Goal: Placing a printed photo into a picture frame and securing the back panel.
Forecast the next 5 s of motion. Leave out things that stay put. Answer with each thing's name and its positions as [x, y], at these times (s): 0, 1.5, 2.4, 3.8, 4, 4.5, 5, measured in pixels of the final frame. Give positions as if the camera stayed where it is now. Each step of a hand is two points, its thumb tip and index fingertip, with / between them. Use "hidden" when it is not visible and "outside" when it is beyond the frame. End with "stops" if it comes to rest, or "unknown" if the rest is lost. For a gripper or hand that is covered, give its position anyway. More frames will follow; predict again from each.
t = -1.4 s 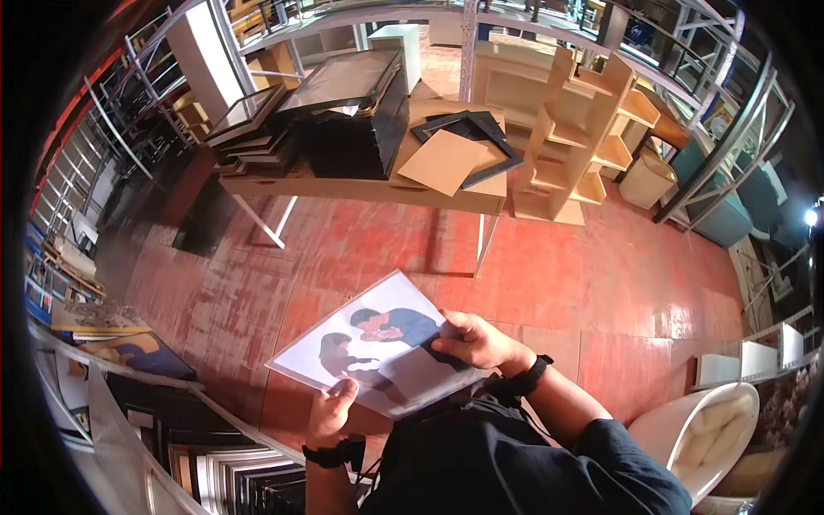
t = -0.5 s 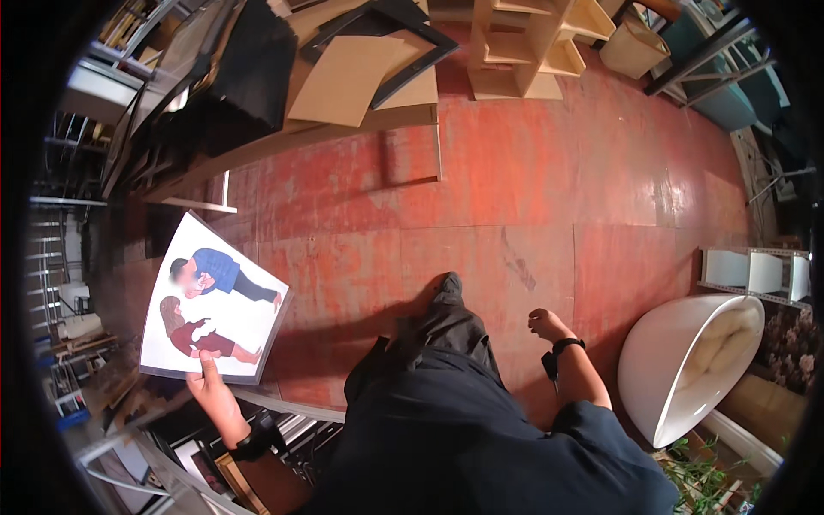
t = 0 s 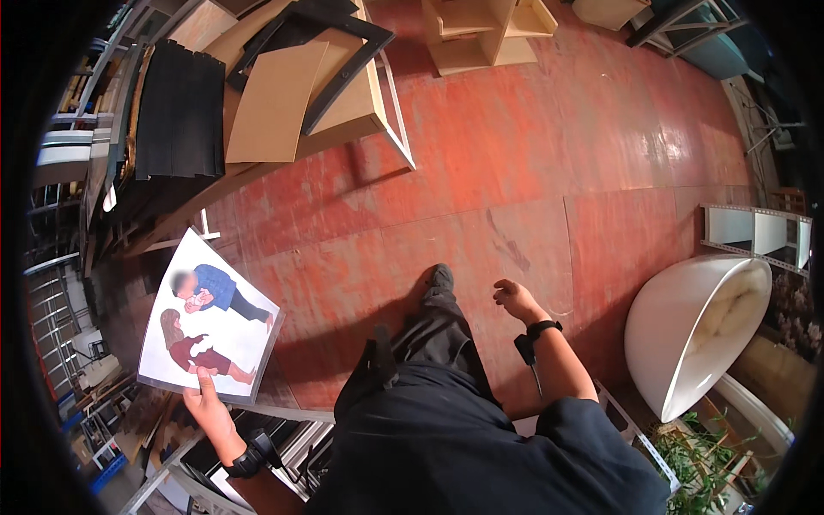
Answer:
printed family photo with clear cover sheet: [210, 319] [232, 342] [357, 346] [332, 219] [277, 196] [203, 111] outside
small black clip: hidden hidden [432, 276] [474, 230] [455, 167] [368, 79] outside
left hand: [197, 370]/[202, 364] [225, 374]/[232, 374] [339, 367]/[341, 363] [287, 245]/[282, 240] [238, 228]/[234, 222] [176, 150]/[178, 148] [228, 31]/[225, 28]
right hand: [496, 293]/[493, 287] [484, 308]/[484, 302] [430, 282]/[434, 273] [472, 239]/[472, 230] [457, 176]/[452, 167] [367, 87]/[364, 78] outside

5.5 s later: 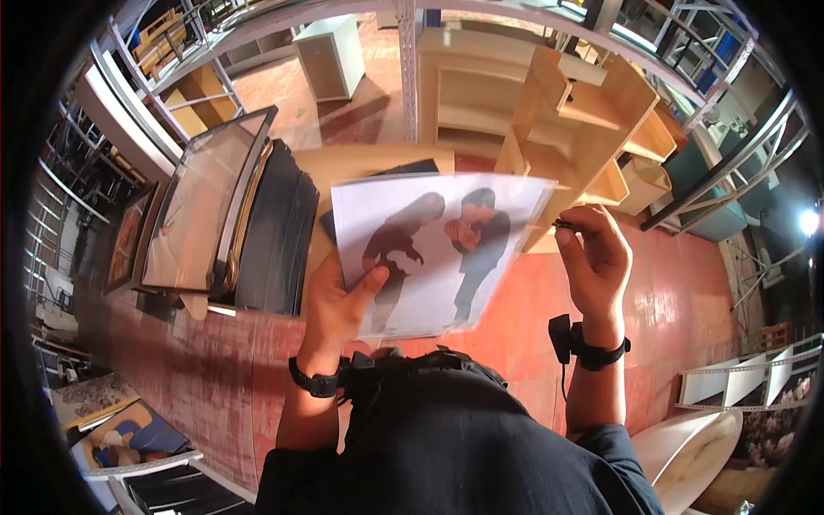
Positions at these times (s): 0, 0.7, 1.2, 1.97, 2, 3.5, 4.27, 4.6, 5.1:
printed family photo with clear cover sheet: [433, 254] [408, 248] [397, 241] [402, 246] [403, 246] [395, 286] [408, 284] [407, 281] [407, 299]
small black clip: [561, 224] [483, 194] [470, 190] [466, 197] [467, 197] [514, 246] [518, 254] [512, 246] [526, 257]
left hand: [385, 268]/[376, 246] [367, 265]/[361, 249] [363, 261]/[356, 249] [364, 262]/[357, 252] [364, 263]/[357, 252] [346, 289]/[326, 265] [324, 271]/[326, 271] [328, 271]/[328, 263] [326, 270]/[317, 263]
right hand: [558, 230]/[564, 218] [502, 200]/[496, 182] [485, 195]/[477, 180] [474, 203]/[470, 190] [475, 204]/[470, 191] [490, 261]/[518, 221] [498, 267]/[527, 238] [493, 262]/[522, 224] [531, 275]/[532, 257]

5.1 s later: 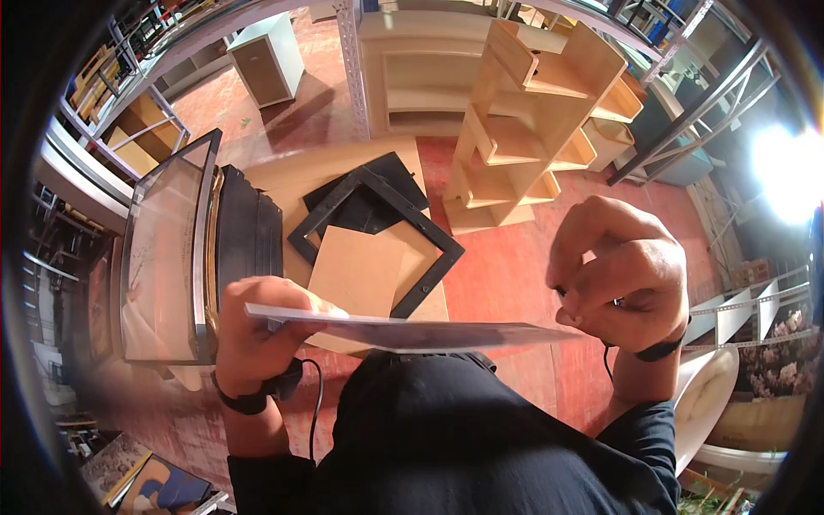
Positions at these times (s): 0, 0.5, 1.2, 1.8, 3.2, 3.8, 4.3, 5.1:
printed family photo with clear cover sheet: [418, 333] [413, 309] [407, 308] [418, 299] [423, 305] [376, 348] [293, 300] [309, 295]
brown backing board: [354, 273] [354, 273] [354, 273] [354, 273] [354, 273] [354, 273] [354, 273] [372, 292]
small black clip: [561, 292] [548, 303] [524, 329] [538, 332] [503, 284] [452, 319] [421, 269] hidden
left hand: [323, 321]/[310, 315] [335, 319]/[324, 281] [348, 318]/[335, 283] [358, 319]/[342, 285] [358, 317]/[356, 302] [331, 361]/[327, 347] [262, 341]/[251, 330] [281, 322]/[273, 320]
right hand: [566, 307]/[572, 296] [567, 339]/[570, 320] [533, 353]/[516, 303] [554, 357]/[524, 304] [503, 296]/[491, 284] [455, 329]/[457, 314] [425, 263]/[415, 254] [418, 285]/[411, 287]

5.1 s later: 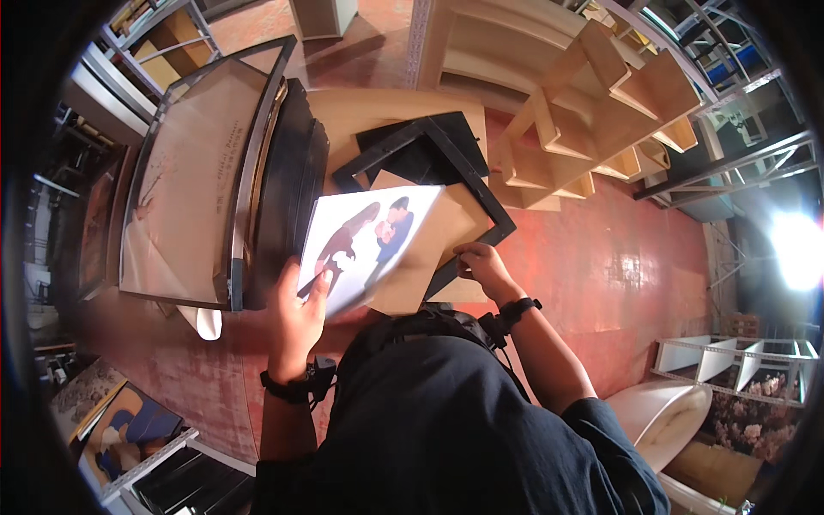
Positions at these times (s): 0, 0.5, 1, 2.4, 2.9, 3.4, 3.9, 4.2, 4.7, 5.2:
printed family photo with clear cover sheet: [364, 245] [380, 245] [388, 253] [449, 210] [450, 211] [453, 216] [459, 220] [457, 224] stops
brown backing board: [418, 251] [419, 232] [404, 243] [478, 206] [482, 203] [488, 209] [502, 214] [503, 218] [496, 217] [497, 216]
left hand: [326, 270]/[315, 266] [354, 231]/[352, 220] [356, 239]/[349, 229] [393, 207]/[390, 209] [393, 212]/[390, 203] [389, 218]/[384, 213] [386, 219]/[386, 216] [389, 222]/[388, 218] stops
right hand: [461, 253]/[452, 253] [436, 253]/[433, 261] [429, 251]/[432, 269] [523, 211]/[518, 223] [522, 218]/[519, 232] [521, 229]/[519, 240] [526, 239]/[526, 251] [526, 242]/[528, 253] [517, 246]/[522, 248] [518, 245]/[526, 245]

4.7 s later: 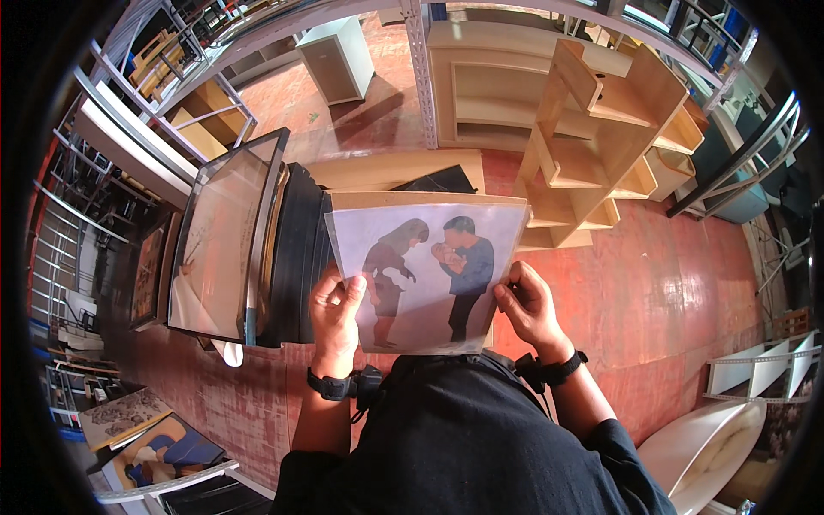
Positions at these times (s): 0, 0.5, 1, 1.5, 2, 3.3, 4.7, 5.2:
left hand: [363, 279]/[363, 276] [364, 282]/[364, 279] [360, 283]/[362, 272] [359, 282]/[353, 271] [363, 282]/[360, 266] [351, 280]/[351, 266] [366, 309]/[359, 290] [376, 304]/[369, 286]
right hand: [494, 289]/[502, 291] [496, 288]/[505, 287] [493, 289]/[507, 288] [492, 287]/[507, 289] [497, 288]/[508, 288] [550, 231]/[554, 210] [552, 245]/[551, 225] [569, 245]/[563, 230]

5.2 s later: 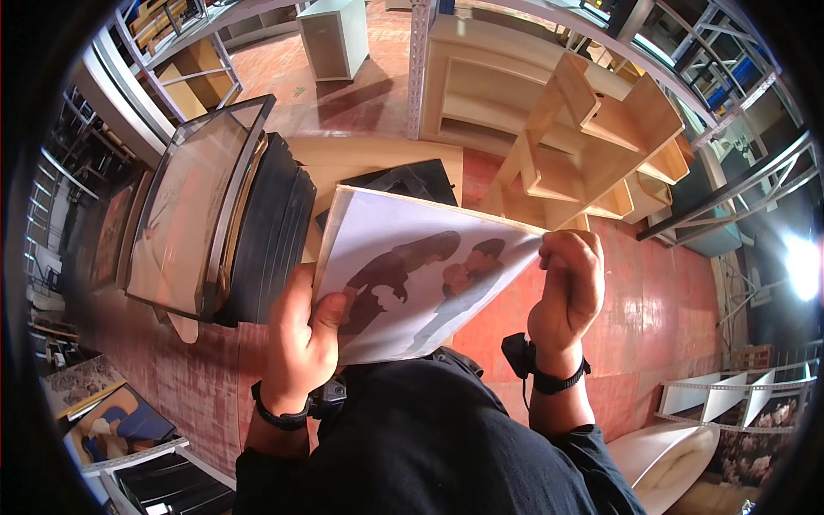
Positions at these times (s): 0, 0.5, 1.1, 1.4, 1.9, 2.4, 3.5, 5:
brown backing board: [415, 270] [413, 272] [415, 273] [415, 272] [416, 268] [414, 264] [416, 258] [406, 246]
left hand: [346, 292]/[339, 273] [342, 291]/[338, 273] [343, 290]/[342, 276] [348, 290]/[342, 279] [352, 289]/[346, 281] [350, 284]/[345, 270] [357, 289]/[354, 258] [360, 257]/[336, 206]
right hand: [551, 255]/[549, 240] [504, 253]/[517, 225] [499, 242]/[516, 216] [502, 239]/[512, 216] [503, 238]/[519, 225] [496, 245]/[496, 228] [500, 229]/[501, 216] [485, 215]/[476, 207]

